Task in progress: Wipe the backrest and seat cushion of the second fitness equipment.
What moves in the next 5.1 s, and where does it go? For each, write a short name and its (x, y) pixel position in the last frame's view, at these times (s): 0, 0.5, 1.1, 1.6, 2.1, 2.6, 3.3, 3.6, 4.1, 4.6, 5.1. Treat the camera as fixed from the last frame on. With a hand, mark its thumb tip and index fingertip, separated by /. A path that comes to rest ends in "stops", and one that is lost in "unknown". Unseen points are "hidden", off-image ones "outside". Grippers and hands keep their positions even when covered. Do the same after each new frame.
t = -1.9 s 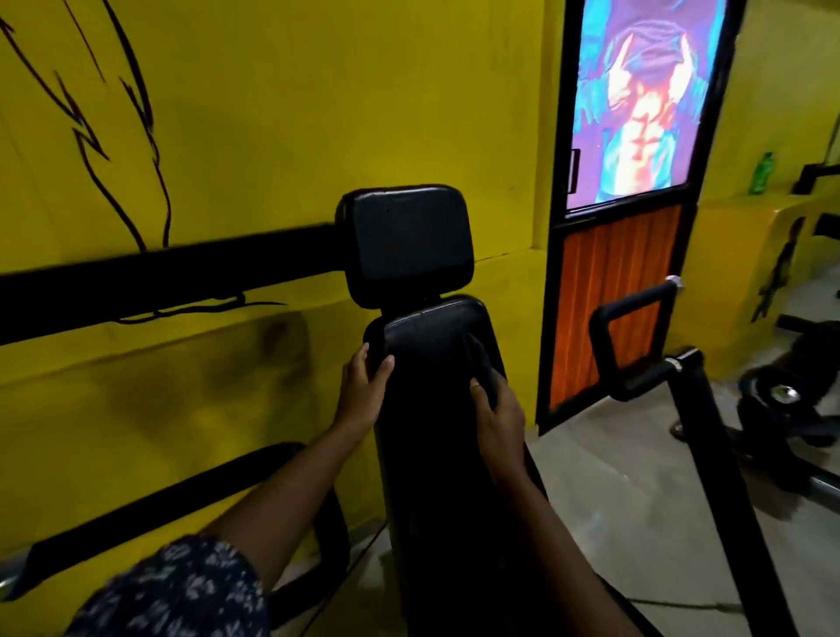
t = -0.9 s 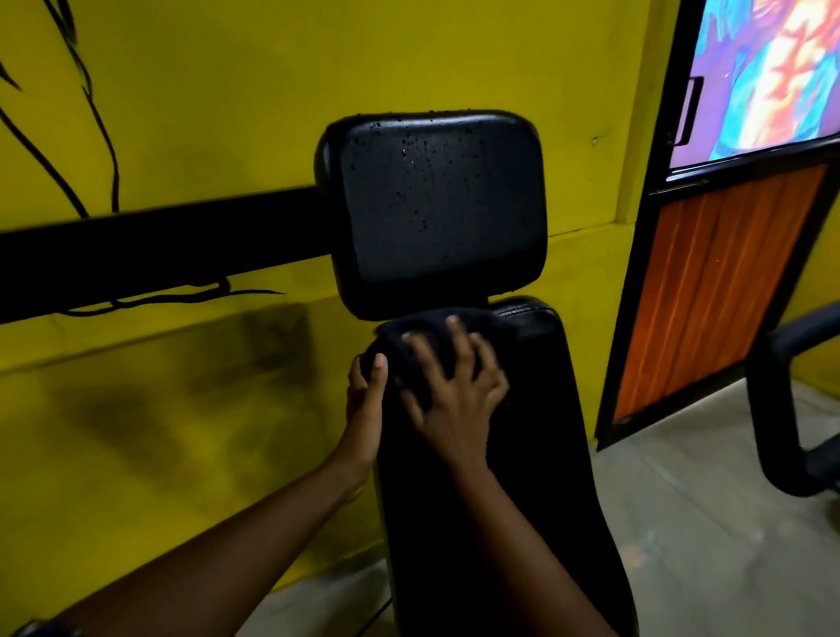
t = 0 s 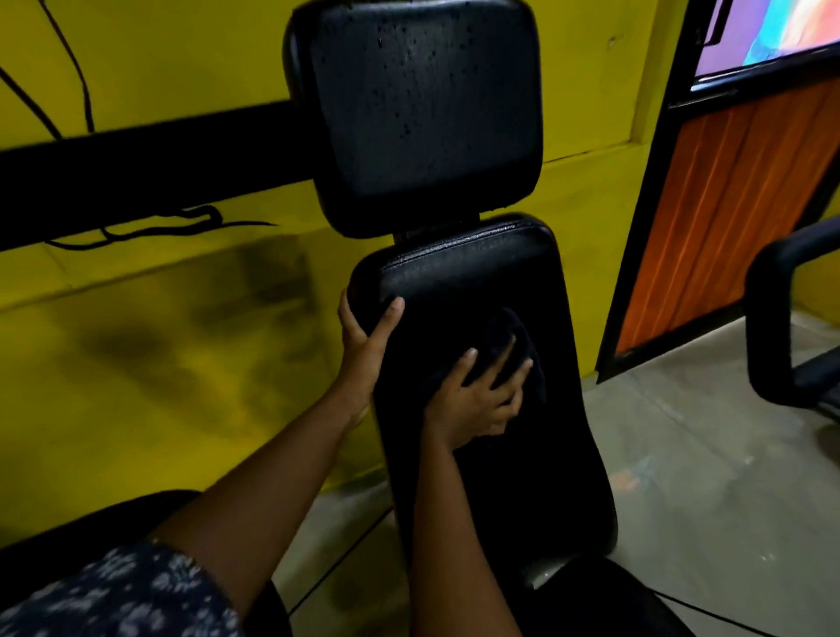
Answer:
dark navy wiping cloth: (496, 357) (543, 299) (466, 381) (508, 427) (567, 458) (485, 478) (548, 442) (582, 524) (545, 538) (491, 567) (508, 519)
left hand: (409, 301)/(349, 282) (405, 309)/(353, 284) (413, 358)/(375, 339) (432, 395)/(378, 383) (426, 400)/(387, 383) (443, 456)/(399, 435) (448, 465)/(396, 444) (447, 465)/(394, 445) (447, 469)/(391, 449) (446, 466)/(396, 450) (418, 504)/(378, 480)
right hand: (479, 348)/(511, 340) (522, 285)/(558, 272) (436, 378)/(468, 358) (480, 411)/(511, 394) (561, 444)/(586, 449) (457, 486)/(492, 467) (521, 443)/(553, 417) (563, 515)/(590, 528) (535, 527)/(563, 535) (474, 564)/(502, 567) (486, 537)/(517, 504)

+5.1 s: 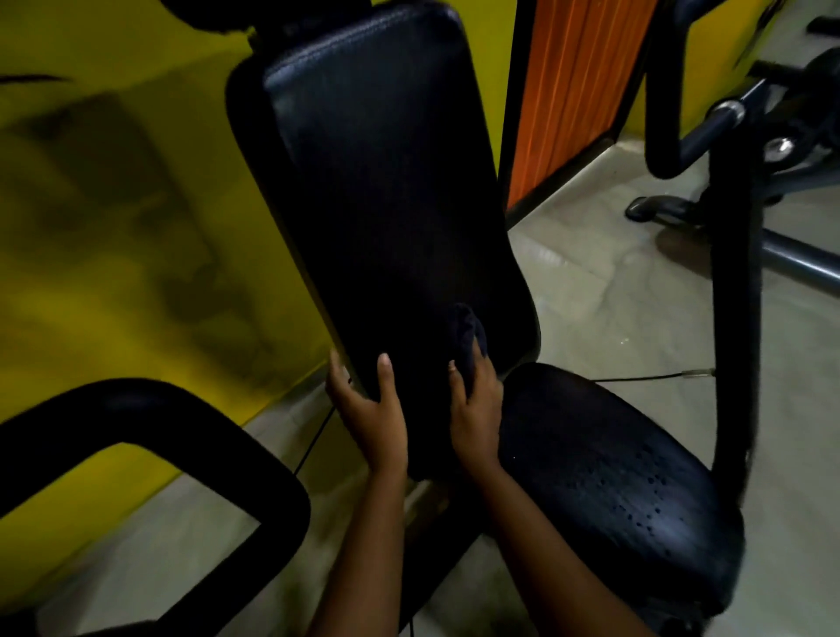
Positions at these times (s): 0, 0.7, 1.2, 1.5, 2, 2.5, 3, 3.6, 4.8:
dark navy wiping cloth: (466, 344) (486, 28) (468, 30) (502, 183) (499, 182) (526, 309) (520, 303) (526, 294) (219, 286)
left hand: (381, 358)/(331, 353) (414, 179)/(406, 126) (417, 169)/(415, 107) (463, 233)/(474, 183) (463, 234)/(474, 189) (491, 294)/(503, 257) (505, 310)/(516, 276) (507, 309)/(517, 277) (200, 244)/(223, 275)
right hand: (451, 363)/(469, 331) (442, 48)/outside (467, 28)/(460, 18) (505, 183)/(493, 183) (502, 183)/(485, 185) (531, 303)/(520, 319) (524, 299)/(511, 308) (529, 290)/(518, 288) (353, 205)/(345, 161)

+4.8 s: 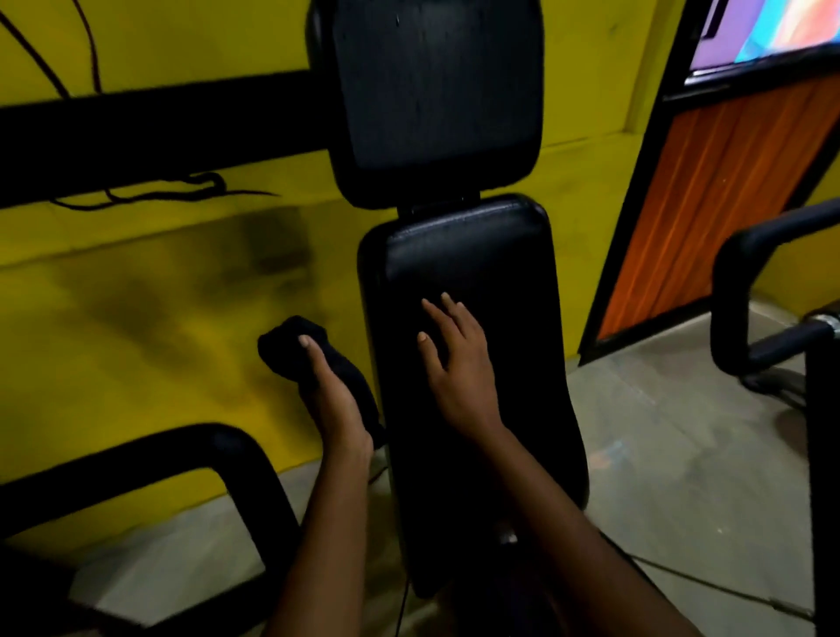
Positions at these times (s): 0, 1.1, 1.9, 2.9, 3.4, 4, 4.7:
dark navy wiping cloth: (308, 365) (353, 339) (367, 433) (381, 523) (455, 480) (506, 491) (534, 476)
left hand: (306, 337)/(315, 355) (356, 322)/(363, 326) (370, 429)/(373, 425) (377, 518)/(397, 503) (392, 462)/(376, 445) (423, 437)/(391, 429) (425, 439)/(391, 424)
right hand: (420, 332)/(426, 298) (421, 388)/(436, 351) (431, 470)/(444, 436) (389, 552)/(402, 499) (432, 491)/(463, 462) (498, 476)/(524, 476) (535, 445)/(562, 453)

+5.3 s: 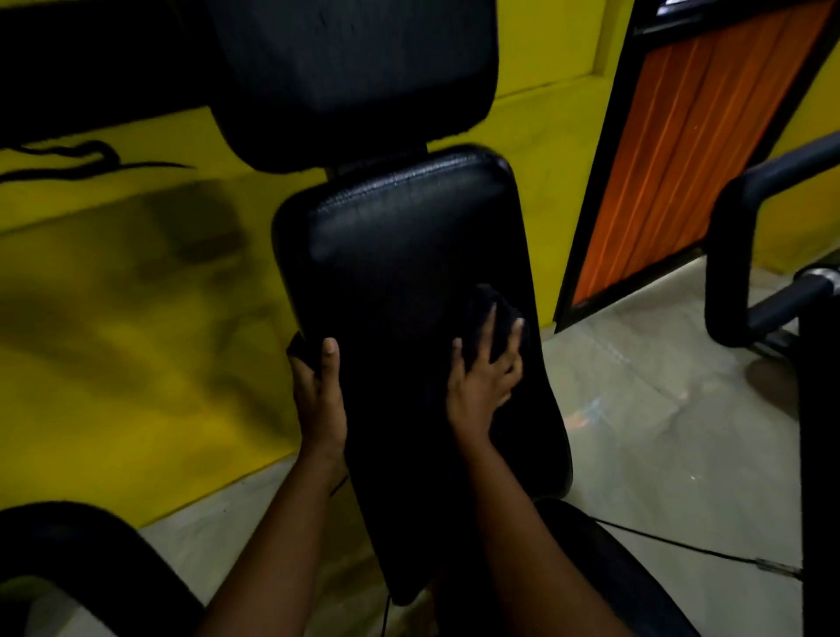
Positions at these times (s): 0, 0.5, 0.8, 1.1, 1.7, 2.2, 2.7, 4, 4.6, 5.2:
dark navy wiping cloth: (488, 331) (410, 296) (482, 196) (376, 213) (342, 228) outside outside outside (427, 99) outside
left hand: (329, 330)/(306, 326) (305, 272)/(304, 280) (276, 206)/(287, 215) (273, 206)/(292, 218) (251, 193)/(306, 230) outside outside outside outside outside
right hand: (458, 338)/(498, 309) (388, 338)/(400, 262) (433, 216)/(467, 162) (369, 252)/(363, 182) (316, 261)/(304, 194) outside outside outside (393, 129)/(433, 68) outside

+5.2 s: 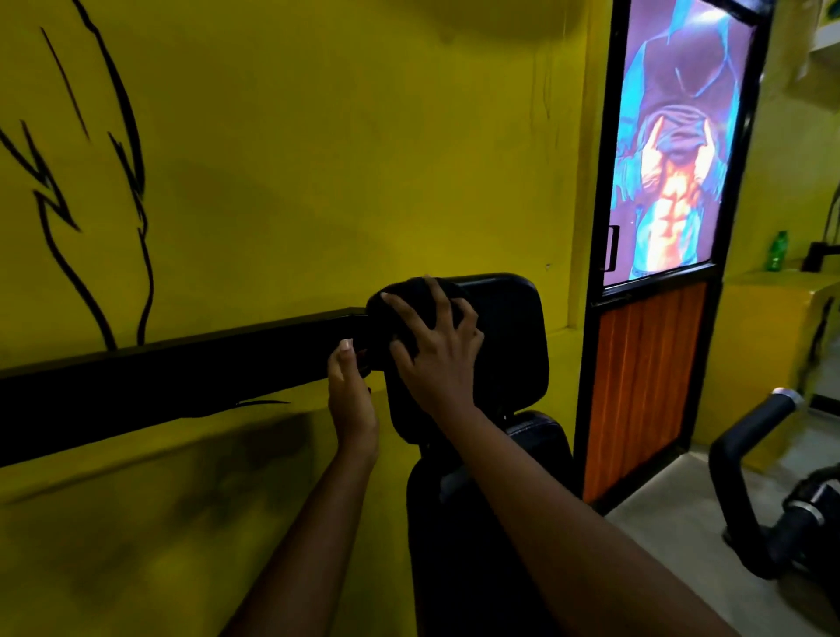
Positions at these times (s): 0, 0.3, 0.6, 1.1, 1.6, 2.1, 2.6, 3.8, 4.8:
dark navy wiping cloth: (420, 322) (422, 381) (467, 299) (476, 303) (505, 373) (510, 488) outside outside outside
left hand: (343, 345)/(348, 341) (347, 347)/(367, 344) (402, 332)/(383, 331) (408, 334)/(372, 337) (410, 334)/(376, 335) (415, 475)/(410, 480) outside outside outside
right hand: (394, 343)/(391, 302) (392, 411)/(388, 380) (452, 292)/(461, 267) (455, 301)/(466, 269) (477, 378)/(503, 348) (497, 491)/(496, 443) outside outside outside

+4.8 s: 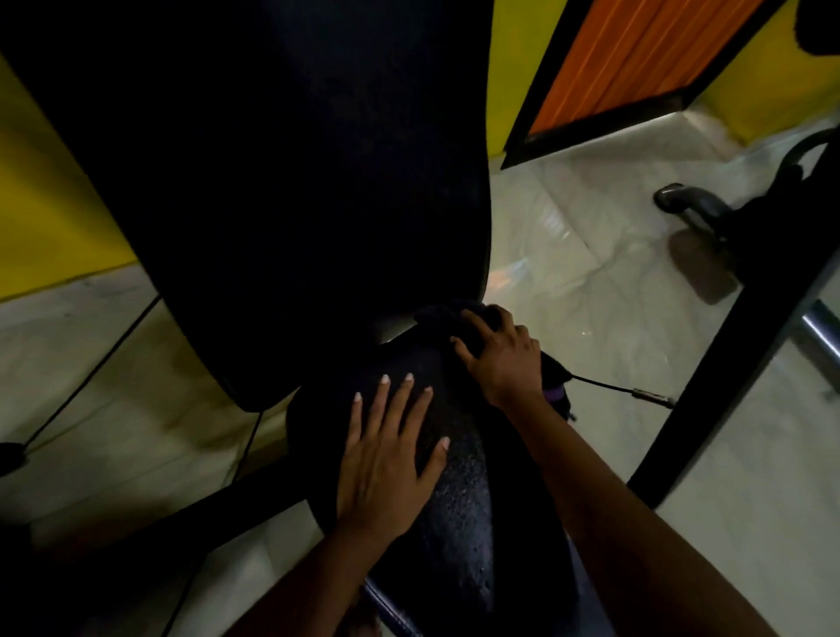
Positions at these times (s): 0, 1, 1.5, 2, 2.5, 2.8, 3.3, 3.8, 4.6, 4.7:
dark navy wiping cloth: (492, 344) (581, 479) (581, 477) outside (567, 528) (538, 572) (588, 611) outside (363, 398) (373, 381)
left hand: (440, 434)/(422, 394) (438, 441)/(436, 393) (453, 493)/(459, 436) (451, 488)/(458, 438) (451, 488)/(457, 436) (446, 491)/(455, 439) (450, 490)/(460, 434) (433, 511)/(442, 455) (296, 475)/(299, 468) (304, 457)/(294, 454)
right hand: (462, 342)/(475, 310) (558, 446)/(576, 418) (568, 447)/(583, 429) (523, 613)/(560, 569) (517, 480)/(549, 445) (481, 541)/(511, 496) (608, 583)/(654, 589) outside/(486, 605) (294, 422)/(303, 369) (308, 393)/(316, 348)

